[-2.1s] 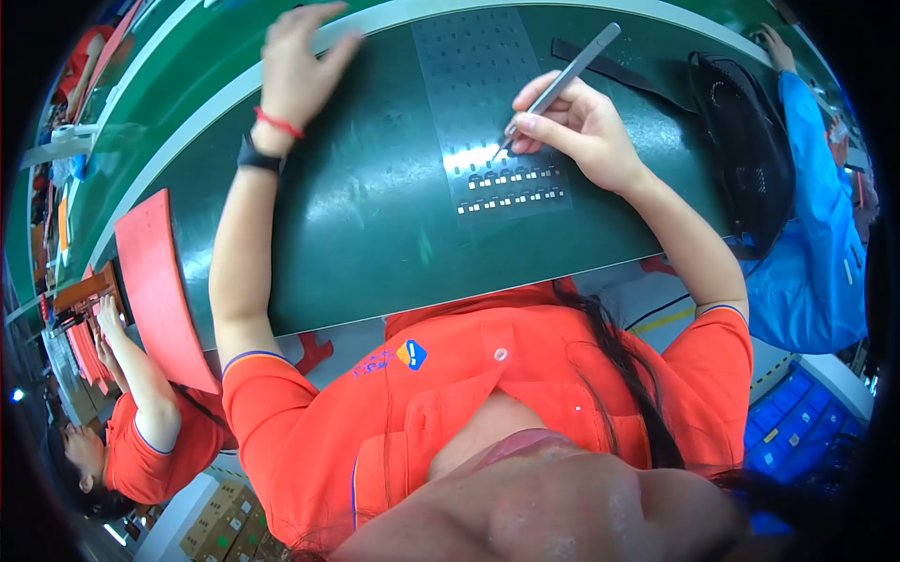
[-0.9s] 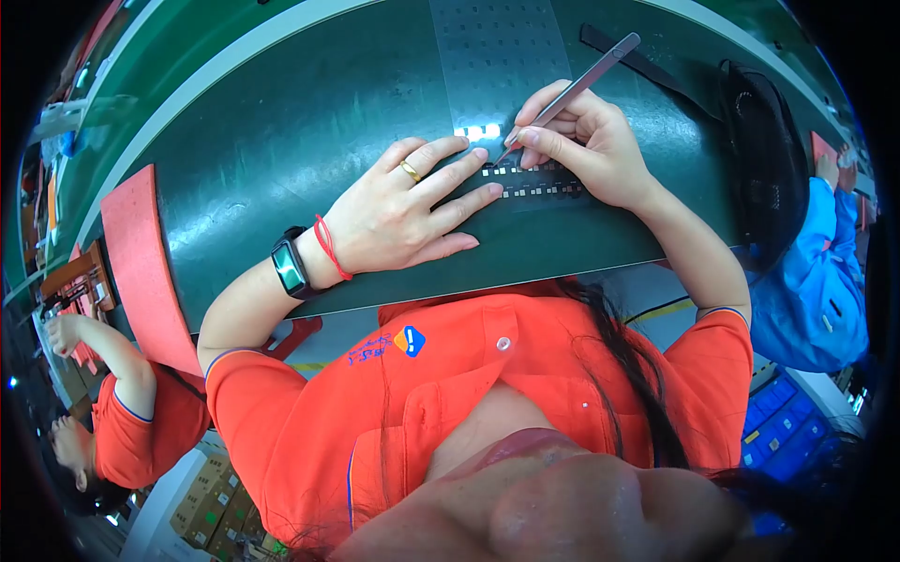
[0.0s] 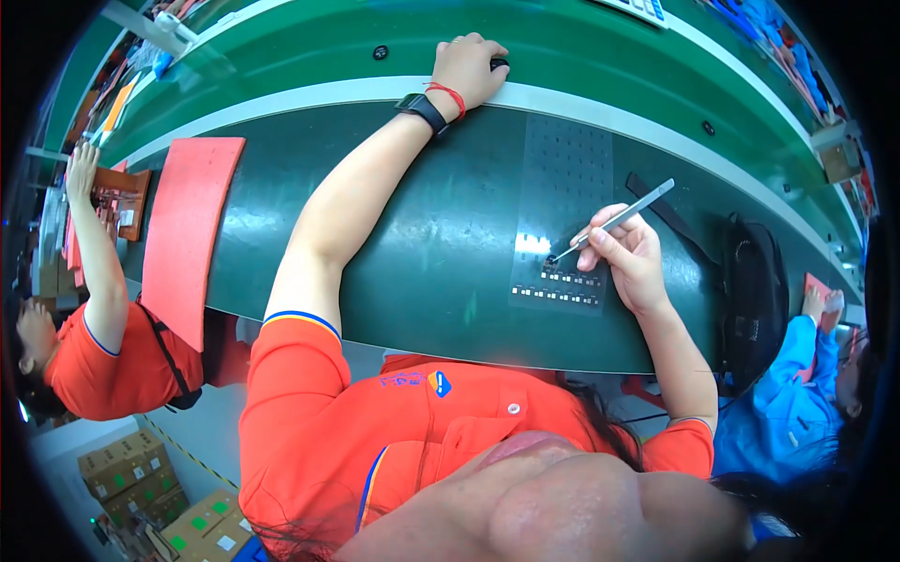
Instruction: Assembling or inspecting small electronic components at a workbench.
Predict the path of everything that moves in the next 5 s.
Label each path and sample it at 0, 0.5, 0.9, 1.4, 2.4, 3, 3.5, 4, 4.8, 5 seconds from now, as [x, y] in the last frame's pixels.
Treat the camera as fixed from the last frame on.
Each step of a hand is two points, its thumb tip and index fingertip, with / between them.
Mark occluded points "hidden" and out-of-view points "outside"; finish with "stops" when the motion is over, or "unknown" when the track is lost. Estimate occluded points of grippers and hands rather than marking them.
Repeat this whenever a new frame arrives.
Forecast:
metal tweezers: [615, 221] [599, 174] [565, 163] [563, 165] [562, 165] [560, 168] [555, 172] [564, 170] [578, 179] [573, 177]
black oval plastic housing: [499, 63] [488, 205] [493, 220] [493, 220] hidden [490, 221] stops
small flex circuit piece: [550, 263] [531, 214] [492, 216] stops
left hand: [505, 68]/[502, 52] [504, 223]/[491, 194] [477, 232]/[493, 201] [478, 231]/[493, 206] unknown
right hand: [596, 231]/[595, 219] [581, 179]/[575, 167] [534, 179]/[531, 168] [531, 182]/[528, 171] [527, 186]/[525, 174] [530, 186]/[526, 173] [529, 191]/[525, 177] [526, 195]/[525, 181] [534, 197]/[531, 185] [528, 201]/[526, 191]

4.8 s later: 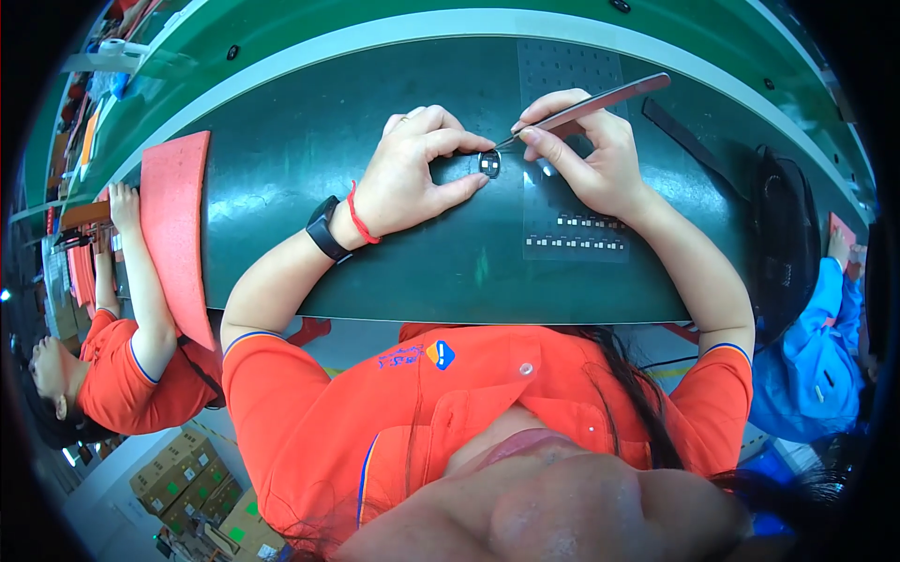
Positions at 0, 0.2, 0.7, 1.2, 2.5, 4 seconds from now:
metal tweezers: [584, 108] [577, 106] [577, 95] [615, 70] [652, 141] [656, 153]
black oval plastic housing: [489, 163] [491, 163] outside outside hidden [708, 18]
small flex circuit piece: [489, 163] [491, 163] outside hidden hidden hidden
left hand: [478, 178]/[488, 150] [477, 179]/[490, 149] [427, 9]/outside outside [440, 14]/[418, 14] outside
right hand: [534, 134]/[528, 120] [528, 138]/[524, 127] [540, 116]/[539, 100] [602, 78]/[589, 68] [641, 185]/[626, 178] [643, 181]/[627, 178]

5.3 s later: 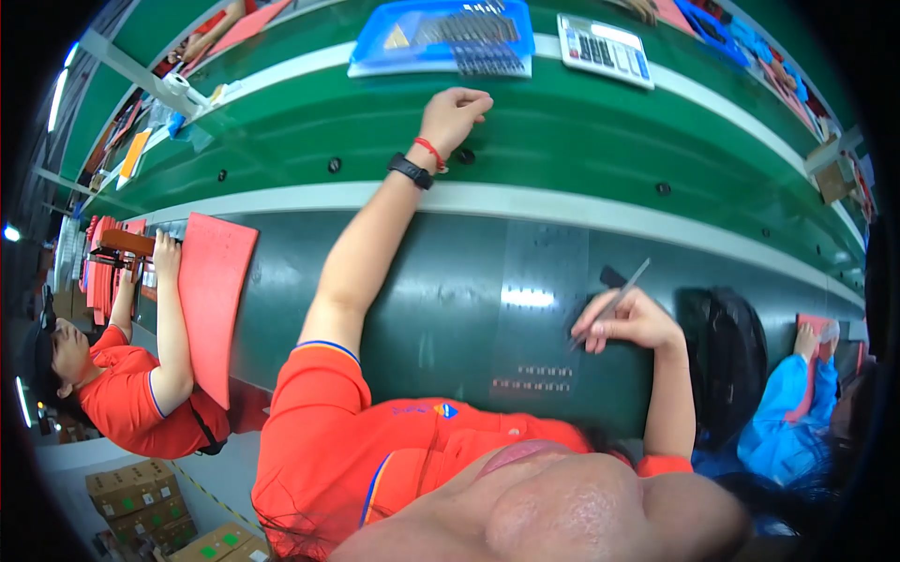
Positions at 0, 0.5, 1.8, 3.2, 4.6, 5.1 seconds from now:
metal tweezers: [612, 305] [611, 273] [590, 317] [569, 292] hidden [549, 295]
black oval plastic housing: [465, 156] [472, 182] hidden [482, 356] stops
small flex circuit piece: [525, 370] [525, 370] [529, 369] [501, 338] hidden [487, 344]
left hand: [488, 95]/[486, 98] [461, 149]/[455, 132] [492, 388]/[519, 372] [486, 356]/[496, 330] [477, 349]/[494, 329] [477, 350]/[493, 330]
right hand: [594, 329]/[582, 327] [592, 285]/[582, 281] [564, 333]/[559, 326] [553, 297]/[546, 285] unknown

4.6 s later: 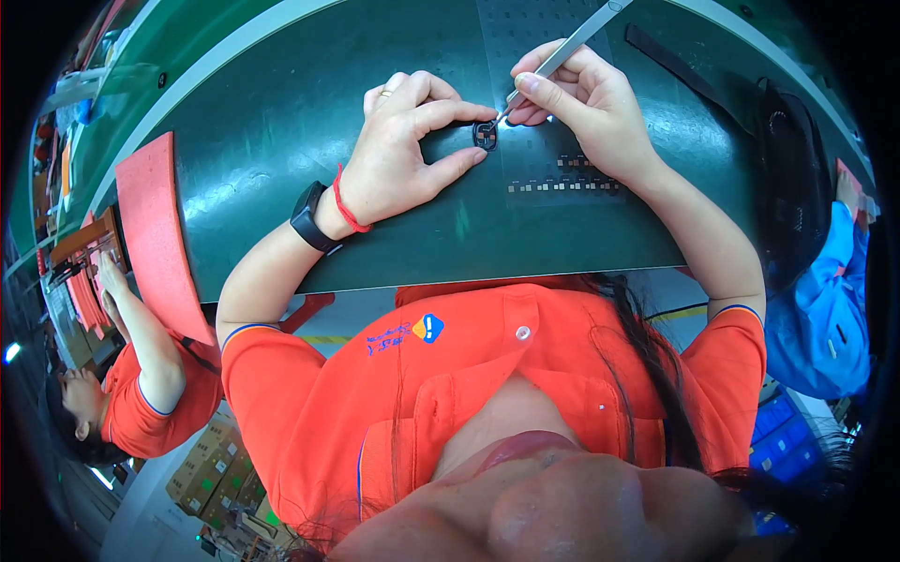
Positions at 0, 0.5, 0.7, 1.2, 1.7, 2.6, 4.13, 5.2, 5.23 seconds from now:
metal tweezers: hidden [560, 57] [564, 56] [578, 68] [591, 77] [607, 45] [629, 79] [604, 53] [594, 50]
small flex circuit piece: [567, 162] [567, 162] [567, 162] [567, 162] [567, 162] [567, 162] [560, 156] [534, 129] [524, 129]
left hand: [473, 154]/[490, 120] [473, 155]/[489, 121] [473, 155]/[489, 121] [473, 153]/[488, 118] [472, 154]/[484, 123] outside [529, 226]/[563, 177] [448, 153]/[468, 93] [449, 155]/[470, 101]

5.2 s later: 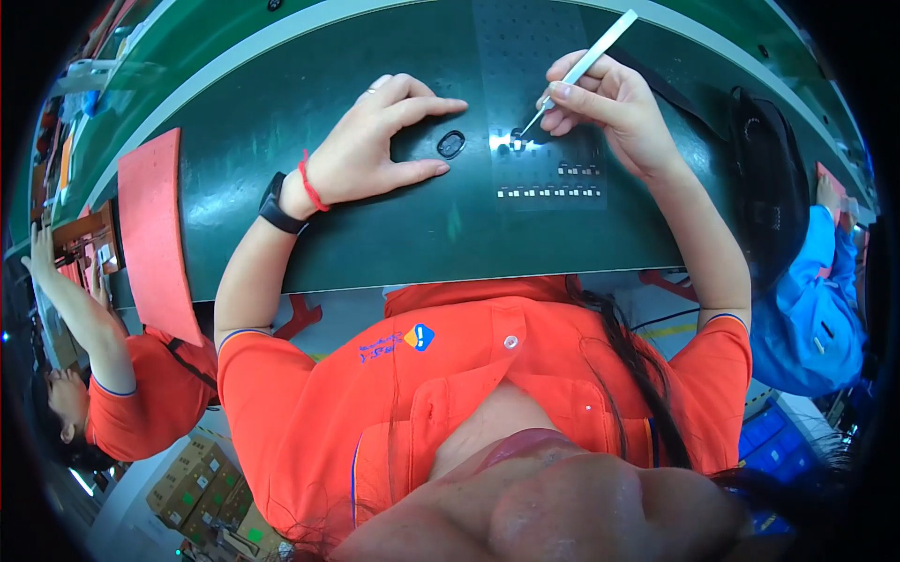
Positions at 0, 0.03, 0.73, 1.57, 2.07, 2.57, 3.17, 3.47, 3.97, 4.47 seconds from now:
metal tweezers: [582, 67] [573, 65] [525, 60] [513, 71] [514, 72] [517, 74] [544, 70] [536, 65] [591, 62] [635, 101]
black oval plastic housing: [450, 143] [450, 143] [456, 141] [458, 141] [457, 142] [457, 142] [457, 145] [457, 142] outside hidden
small flex circuit piece: [517, 139] [508, 139] [458, 142] [459, 143] [458, 143] [458, 143] [457, 144] [456, 141] outside hidden
left hand: [438, 161]/[458, 105] [438, 163]/[459, 113] [445, 159]/[458, 127] [448, 160]/[461, 130] [447, 160]/[460, 129] [446, 160]/[458, 129] [446, 160]/[456, 130] [444, 158]/[456, 127] [389, 2]/outside [518, 172]/[541, 123]
right hand: [562, 87]/[550, 78] [562, 87]/[550, 78] [488, 94]/[486, 81] [487, 98]/[484, 87] [485, 101]/[483, 89] [488, 106]/[483, 91] [498, 112]/[489, 95] [493, 106]/[482, 98] [555, 86]/[546, 70] [599, 126]/[594, 111]

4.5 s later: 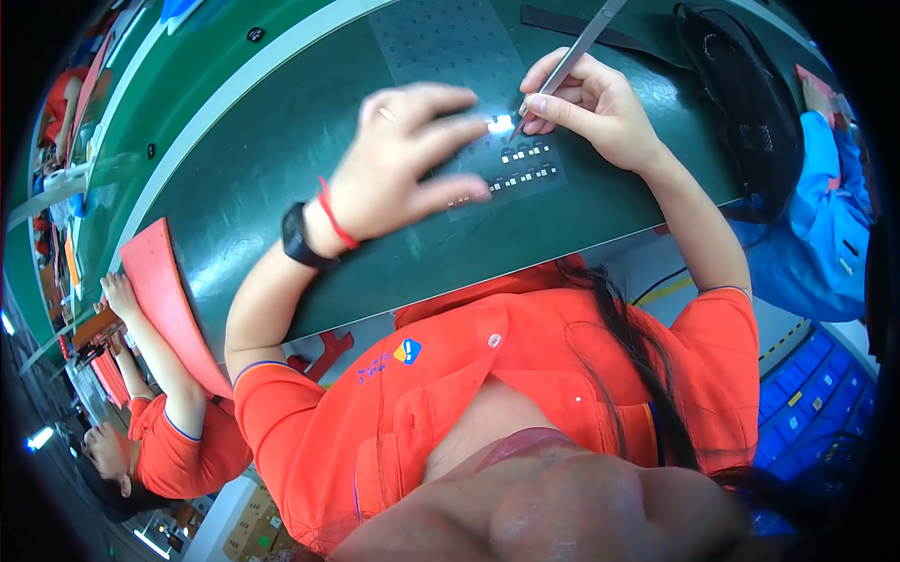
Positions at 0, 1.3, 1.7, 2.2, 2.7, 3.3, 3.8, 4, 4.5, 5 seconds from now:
metal tweezers: [568, 62] [570, 52] [561, 56] [515, 36] [418, 26] [408, 40] [410, 40] [410, 43] [409, 51] [413, 53]
black oval plastic housing: hidden hidden outside [358, 125] [374, 135] stops
small flex circuit piece: [510, 156] [518, 129] [509, 139] [462, 131] [364, 126] [365, 139] [370, 139] stops
left hand: [468, 176]/[475, 119] [469, 162]/[470, 103] outside [372, 126]/[361, 101] [379, 154]/[370, 117] [376, 155]/[376, 121] stops
right hand: [538, 101]/[530, 87] [552, 71]/[540, 65] [546, 78]/[538, 71] [490, 65]/[481, 60] [393, 55]/[388, 48] [383, 76]/[382, 68] [385, 83]/[383, 71] unknown

